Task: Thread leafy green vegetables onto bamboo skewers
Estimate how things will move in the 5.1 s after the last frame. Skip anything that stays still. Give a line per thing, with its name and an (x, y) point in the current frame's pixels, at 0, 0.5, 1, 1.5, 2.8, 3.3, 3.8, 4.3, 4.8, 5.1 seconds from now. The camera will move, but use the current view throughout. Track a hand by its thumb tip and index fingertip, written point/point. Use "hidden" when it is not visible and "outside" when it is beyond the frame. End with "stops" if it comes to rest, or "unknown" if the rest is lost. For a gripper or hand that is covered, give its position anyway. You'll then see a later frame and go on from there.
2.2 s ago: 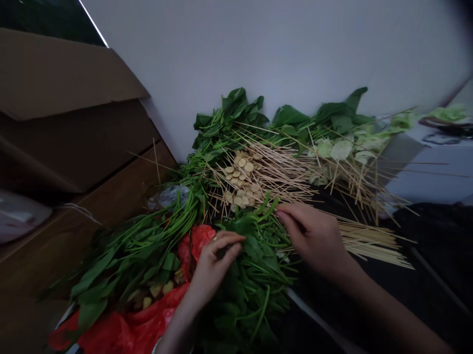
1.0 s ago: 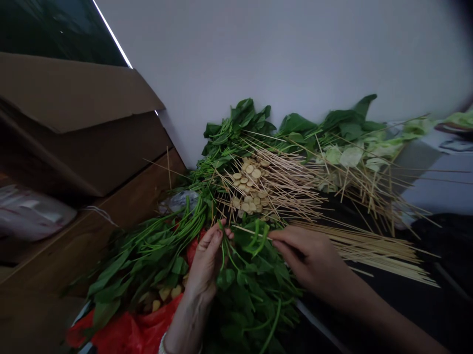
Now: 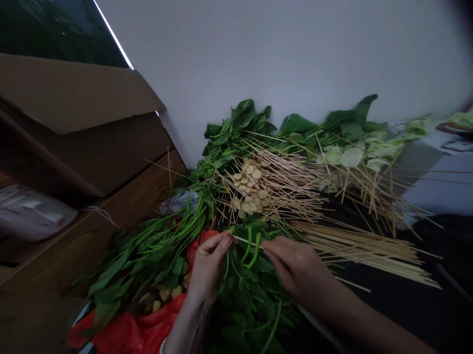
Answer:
bamboo skewer with leafy greens: (257, 246) (288, 206) (301, 197) (309, 194) (294, 205) (264, 234) (260, 240) (258, 242) (296, 197) (306, 190)
broad-leaf green sprig: hidden hidden hidden hidden (237, 235) (230, 239) (234, 242) (243, 248) hidden hidden
left hand: (232, 238)/(230, 234) (233, 239)/(235, 233) (286, 275)/(302, 271) (284, 284)/(293, 278) (231, 232)/(233, 228) (226, 229)/(227, 226) (233, 232)/(230, 228) (241, 238)/(240, 239) (226, 228)/(229, 222) (269, 267)/(274, 267)
right hand: (268, 253)/(262, 265) (301, 219)/(290, 214) (314, 210)/(301, 205) (320, 207)/(308, 202) (308, 218)/(299, 213) (277, 242)/(269, 249) (273, 246)/(268, 256) (271, 251)/(261, 257) (311, 211)/(301, 207) (322, 202)/(313, 198)

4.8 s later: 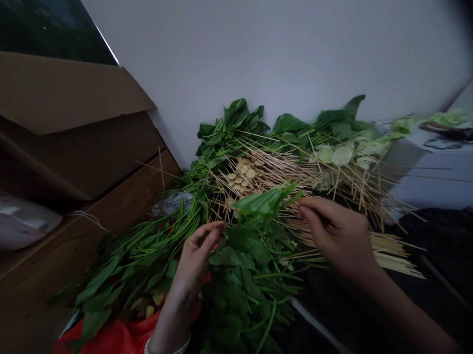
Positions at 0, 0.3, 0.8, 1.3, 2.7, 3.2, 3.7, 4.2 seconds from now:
bamboo skewer with leafy greens: (288, 197) (298, 189) (294, 194) (300, 191) (252, 242) (250, 243) (302, 185) (296, 188)
leafy green sprig: hidden hidden hidden (236, 231) (227, 242) (237, 245) hidden hidden
left hand: (220, 229)/(222, 223) (264, 266)/(268, 266) (285, 275)/(289, 276) (231, 231)/(228, 223) (230, 238)/(225, 233) (238, 243)/(234, 239) (267, 241)/(274, 240) (283, 254)/(283, 255)
right hand: (302, 210)/(293, 206) (313, 201)/(304, 197) (310, 205)/(298, 201) (319, 204)/(309, 200) (267, 247)/(263, 260) (265, 248)/(259, 260) (321, 199)/(310, 195) (316, 203)/(303, 199)

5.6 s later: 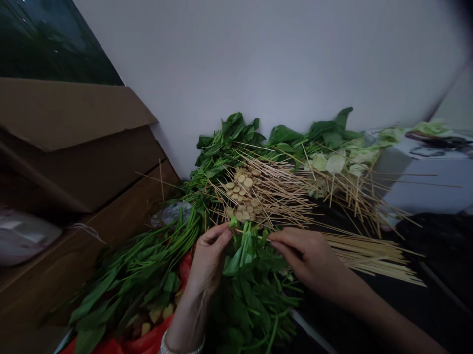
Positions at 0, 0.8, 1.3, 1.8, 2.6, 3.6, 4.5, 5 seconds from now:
bamboo skewer with leafy greens: (256, 237) (253, 241) (289, 199) (289, 198) (286, 210) (257, 240) stops
small-leaf green sprig: (233, 227) (240, 234) hidden hidden hidden hidden hidden hidden
left hand: (233, 232)/(230, 225) (240, 242)/(236, 237) (234, 236)/(234, 231) (277, 270)/(280, 268) (220, 224)/(219, 220) (233, 234)/(232, 231) (233, 236)/(231, 235) (229, 230)/(231, 221)
right hand: (275, 243)/(263, 246) (269, 251)/(267, 266) (306, 212)/(298, 209) (306, 213)/(296, 209) (307, 223)/(297, 222) (276, 246)/(269, 260) (270, 249)/(266, 262) (272, 244)/(264, 251)

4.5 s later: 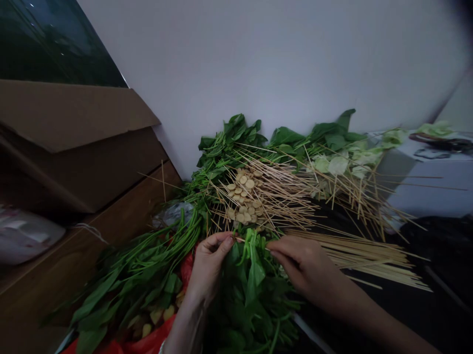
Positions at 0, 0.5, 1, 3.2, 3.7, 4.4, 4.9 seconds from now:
bamboo skewer with leafy greens: (256, 244) (257, 241) (260, 242) (288, 143) stops
left hand: (235, 238)/(233, 237) (231, 232)/(232, 223) (268, 275)/(259, 236) unknown
right hand: (272, 251)/(268, 264) (275, 246)/(266, 253) (275, 250)/(264, 251) (342, 249)/(335, 251) (304, 271)/(301, 274) outside (266, 286)/(265, 287)

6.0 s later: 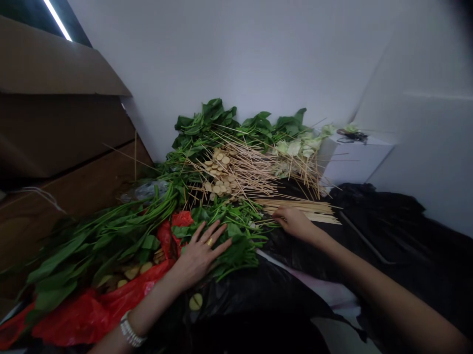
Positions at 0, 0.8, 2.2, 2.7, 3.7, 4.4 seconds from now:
bamboo skewer: hidden (255, 193) (243, 201) (243, 201) (242, 209) (251, 193)
left hand: (223, 257)/(237, 240) (253, 228)/(254, 226) (224, 198)/(225, 195) (225, 198)/(226, 195) (229, 202)/(230, 203) (236, 207)/(237, 203)
right hand: (277, 217)/(273, 220) (259, 197)/(249, 189) (254, 208)/(243, 200) (253, 209)/(243, 201) (248, 215)/(239, 210) (256, 202)/(248, 196)

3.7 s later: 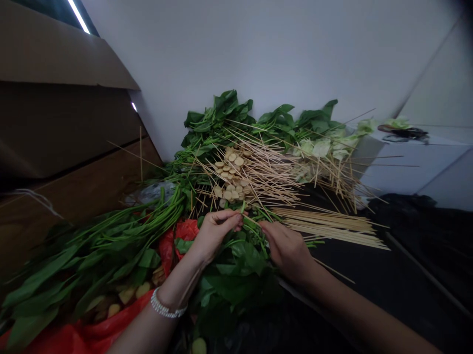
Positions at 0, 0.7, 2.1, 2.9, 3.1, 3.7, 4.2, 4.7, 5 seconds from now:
bamboo skewer: (260, 225) (273, 206) (265, 218) (274, 214) (262, 222) (261, 222) (260, 226) (268, 212) (303, 186)
leafy green sprig: hidden hidden (235, 216) (233, 218) (232, 219) (232, 219) (235, 226) hidden hidden
left hand: (245, 217)/(246, 216) (255, 225)/(255, 218) (237, 214)/(239, 203) (235, 212)/(233, 207) (237, 212)/(233, 207) (236, 213)/(233, 209) (242, 219)/(238, 216) (231, 209)/(236, 210) (218, 202)/(226, 205)
right hand: (268, 234)/(256, 226) (280, 218)/(269, 209) (274, 228)/(263, 219) (283, 226)/(271, 219) (270, 230)/(259, 226) (270, 230)/(257, 224) (269, 233)/(256, 228) (277, 221)/(266, 216) (308, 195)/(302, 187)

